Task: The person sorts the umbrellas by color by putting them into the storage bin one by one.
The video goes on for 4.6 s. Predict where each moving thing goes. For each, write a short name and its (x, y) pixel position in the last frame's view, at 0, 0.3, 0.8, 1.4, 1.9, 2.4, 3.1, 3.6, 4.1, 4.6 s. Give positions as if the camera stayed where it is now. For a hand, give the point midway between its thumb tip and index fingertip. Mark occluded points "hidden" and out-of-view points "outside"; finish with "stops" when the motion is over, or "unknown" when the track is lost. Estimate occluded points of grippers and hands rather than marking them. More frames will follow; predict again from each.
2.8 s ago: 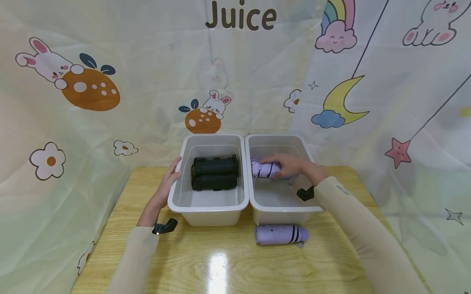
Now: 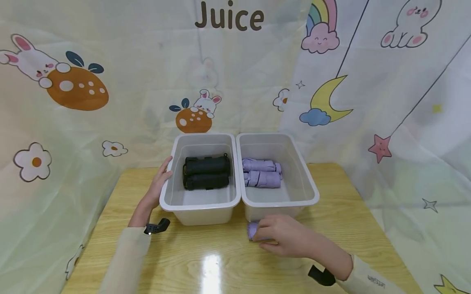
folded purple umbrella: (272, 232) (271, 231) (274, 242) (271, 243) (279, 222) (279, 165) (267, 152) (264, 162) (262, 166) (263, 168)
right hand: (260, 246) (258, 244) (259, 246) (258, 246) (266, 224) (267, 168) (257, 154) (254, 162) (255, 167) (257, 170)

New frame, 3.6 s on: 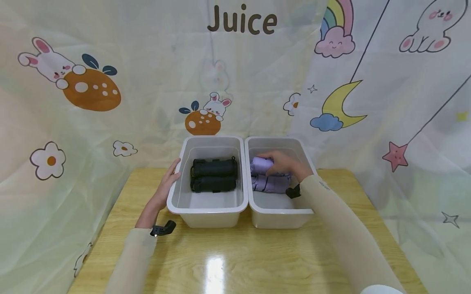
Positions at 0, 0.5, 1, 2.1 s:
right hand: (263, 166) (263, 171) (265, 174) (278, 162)

